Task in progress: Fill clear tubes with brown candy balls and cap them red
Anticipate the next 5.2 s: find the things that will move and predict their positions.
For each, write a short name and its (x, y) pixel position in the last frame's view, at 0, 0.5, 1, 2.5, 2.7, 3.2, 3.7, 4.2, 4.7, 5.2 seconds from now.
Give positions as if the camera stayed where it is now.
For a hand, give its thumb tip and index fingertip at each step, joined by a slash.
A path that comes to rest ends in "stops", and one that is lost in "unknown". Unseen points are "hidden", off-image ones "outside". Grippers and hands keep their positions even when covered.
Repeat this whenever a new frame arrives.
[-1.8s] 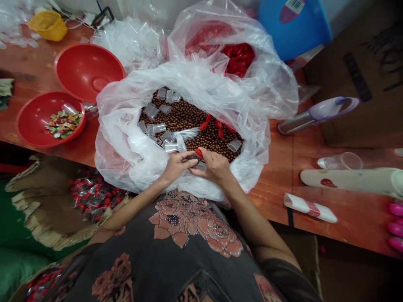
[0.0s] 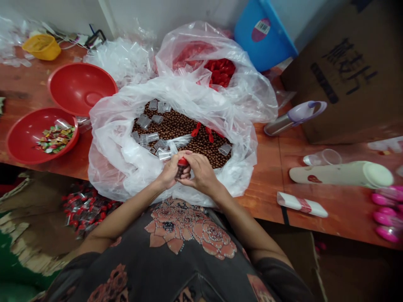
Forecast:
red cap: (183, 162) (67, 145) hidden hidden hidden hidden hidden hidden hidden hidden
clear plastic tube: (225, 149) (225, 149) (225, 149) (208, 156) (214, 158) (197, 152) (214, 150) (198, 151) (205, 149) (205, 149)
red cap: (210, 134) (210, 134) (210, 134) (229, 151) (235, 150) (225, 149) (233, 146) (212, 146) (231, 146) (220, 143)
left hand: (185, 151)/(193, 152) (76, 140)/(68, 144) (84, 136)/(82, 134) (214, 156)/(206, 152) (217, 157)/(213, 153) (201, 152)/(200, 151) (214, 154)/(216, 147) (200, 155)/(201, 148) (208, 152)/(207, 150) (207, 153)/(205, 148)
right hand: (179, 177)/(180, 153) (229, 153)/(218, 145) (208, 144)/(206, 138) (231, 154)/(227, 147) (235, 154)/(233, 145) (225, 153)/(222, 146) (231, 151)/(230, 142) (215, 149)/(213, 142) (229, 150)/(230, 140) (222, 148)/(220, 137)

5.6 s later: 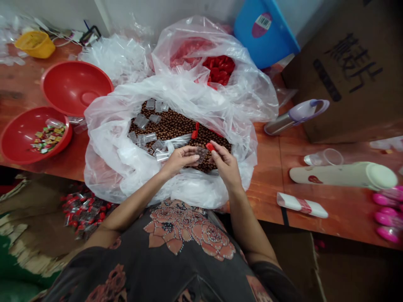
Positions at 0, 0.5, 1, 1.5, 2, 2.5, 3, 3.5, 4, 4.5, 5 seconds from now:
clear plastic tube: (201, 154) (200, 154) (199, 155) (199, 158) (201, 159) (194, 167) (194, 171) (192, 168) (192, 169) (187, 172) (152, 146)
red cap: (210, 147) (207, 148) (203, 149) (204, 151) (205, 152) (196, 157) (194, 161) (194, 158) (195, 160) (187, 163) (153, 141)
left hand: (200, 157)/(201, 150) (199, 158)/(201, 150) (200, 160)/(202, 150) (199, 163)/(202, 151) (199, 164)/(202, 153) (194, 147)/(203, 154) (189, 151)/(199, 152) (190, 148)/(201, 148) (189, 146)/(204, 160) (186, 151)/(193, 159) (155, 143)/(154, 145)
right hand: (212, 151)/(210, 139) (210, 154)/(208, 142) (209, 155)/(204, 143) (209, 156)/(203, 146) (208, 159)/(203, 147) (189, 173)/(194, 153) (188, 176)/(190, 158) (193, 175)/(198, 152) (191, 173)/(195, 154) (182, 179)/(186, 155) unknown

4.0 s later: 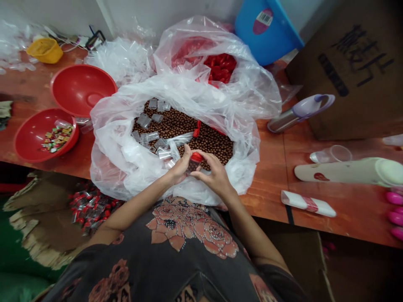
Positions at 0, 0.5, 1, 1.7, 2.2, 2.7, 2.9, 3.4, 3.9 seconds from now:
clear plastic tube: (193, 165) (189, 168) (156, 144) (153, 151) stops
red cap: (196, 157) (189, 160) (156, 140) (155, 145) stops
clear plastic tube: hidden hidden hidden (186, 151) (195, 146) (191, 146) (190, 147) (188, 149) (183, 150)
left hand: (190, 143)/(206, 157) (188, 149)/(195, 157) (158, 142)/(157, 144) (188, 155)/(190, 153) (192, 156)/(195, 137) (193, 154)/(192, 138) (192, 155)/(193, 144) (188, 155)/(189, 147) (183, 154)/(184, 148)
right hand: (192, 170)/(196, 151) (184, 176)/(187, 152) unknown

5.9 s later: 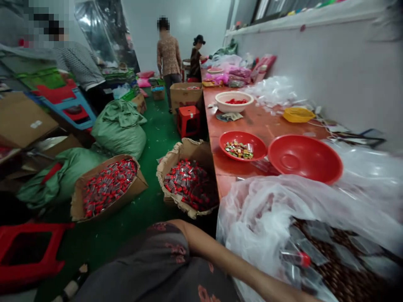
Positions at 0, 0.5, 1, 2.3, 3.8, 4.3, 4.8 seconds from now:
clear plastic tube: hidden hidden hidden hidden hidden (312, 273) (339, 291)

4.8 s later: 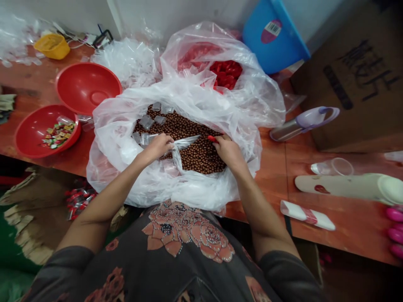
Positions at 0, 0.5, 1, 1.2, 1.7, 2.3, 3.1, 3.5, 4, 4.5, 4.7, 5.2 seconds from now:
clear plastic tube: (170, 147) (191, 150) (211, 152) (212, 153) (201, 156) (209, 154) (199, 158) (198, 160) (199, 164) (189, 170) (185, 168) (187, 171)
red cap: (212, 139) (231, 148) (242, 161) (235, 157) (228, 157) (231, 153) (214, 149) (202, 155) (199, 156) (189, 162) stops
right hand: (215, 143)/(212, 138) (223, 151)/(224, 148) (233, 161)/(240, 161) (234, 161)/(238, 161) (230, 158)/(228, 153) (230, 157)/(227, 148) (215, 153)/(210, 142) (199, 163)/(199, 148) (189, 172)/(196, 150) (188, 175)/(190, 157) (201, 161)/(200, 155) (182, 177)/(185, 154)

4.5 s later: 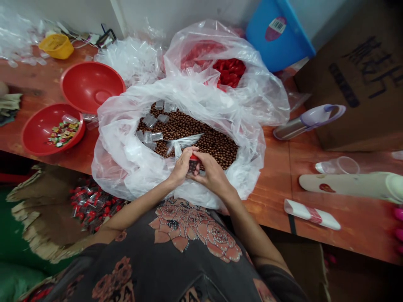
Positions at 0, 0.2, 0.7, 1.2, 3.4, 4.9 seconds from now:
clear plastic tube: (193, 167) (188, 165) (191, 168) (186, 158) hidden hidden
handful of red caps: hidden hidden hidden hidden (220, 121) (221, 135)
left hand: (192, 148)/(199, 146) (187, 145)/(197, 146) (192, 146)/(203, 155) (184, 152)/(187, 149) (195, 143)/(195, 137) (196, 168)/(201, 164)
right hand: (191, 173)/(193, 154) (204, 158)/(204, 153) (185, 174)/(189, 151) (184, 171)/(184, 145) (221, 123)/(222, 113) (207, 183)/(201, 185)

